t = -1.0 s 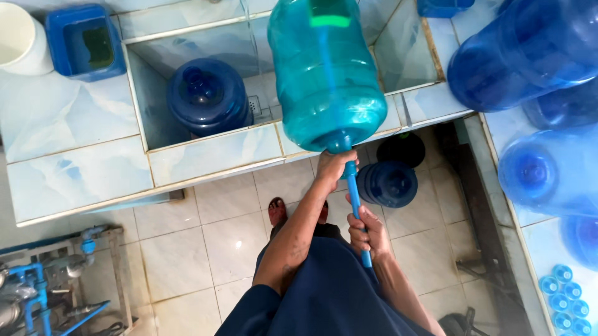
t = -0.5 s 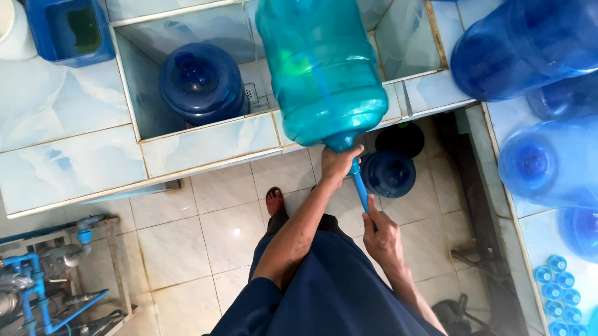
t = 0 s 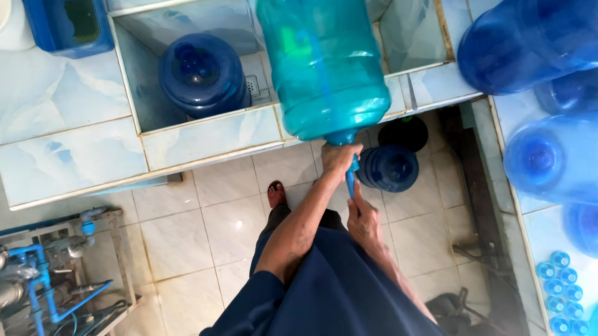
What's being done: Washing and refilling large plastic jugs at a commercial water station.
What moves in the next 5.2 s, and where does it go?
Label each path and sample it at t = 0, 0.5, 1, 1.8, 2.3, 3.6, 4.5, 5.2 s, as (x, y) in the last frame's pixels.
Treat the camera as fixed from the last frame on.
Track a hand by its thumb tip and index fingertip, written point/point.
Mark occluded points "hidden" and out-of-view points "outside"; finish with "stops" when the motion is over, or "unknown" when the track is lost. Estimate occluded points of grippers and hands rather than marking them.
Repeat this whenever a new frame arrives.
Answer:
teal plastic water jug: (322, 62) (330, 58) (326, 63) (336, 49) (331, 55) (340, 50) (332, 61) (336, 70)
long blue scrub brush with green head: (344, 149) (358, 183) (346, 156) (353, 153) (362, 189) (353, 144) (368, 187) (372, 191)
left hand: (358, 149)/(356, 152) (363, 146)/(362, 148) (363, 150)/(362, 150) (368, 142)/(364, 137) (368, 145)/(360, 144) (374, 142)/(368, 145) (374, 145)/(366, 149) (378, 148)/(371, 151)
right hand: (353, 202)/(355, 185) (368, 230)/(372, 206) (358, 206)/(362, 186) (363, 201)/(365, 180) (369, 232)/(371, 209) (361, 200)/(364, 178) (376, 237)/(381, 214) (368, 198)/(372, 189)

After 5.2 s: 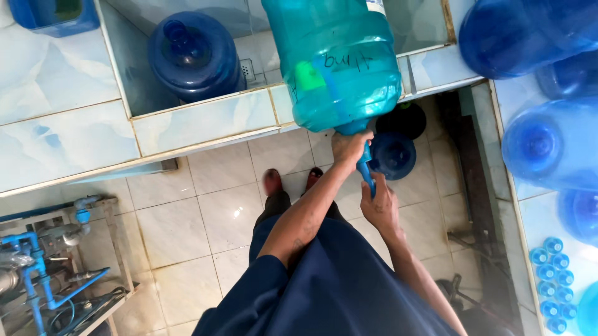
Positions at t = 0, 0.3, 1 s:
long blue scrub brush with green head: (367, 179) (372, 179) (366, 165)
right hand: (363, 186)/(368, 178) (372, 182)/(373, 169) (373, 177)/(369, 177)

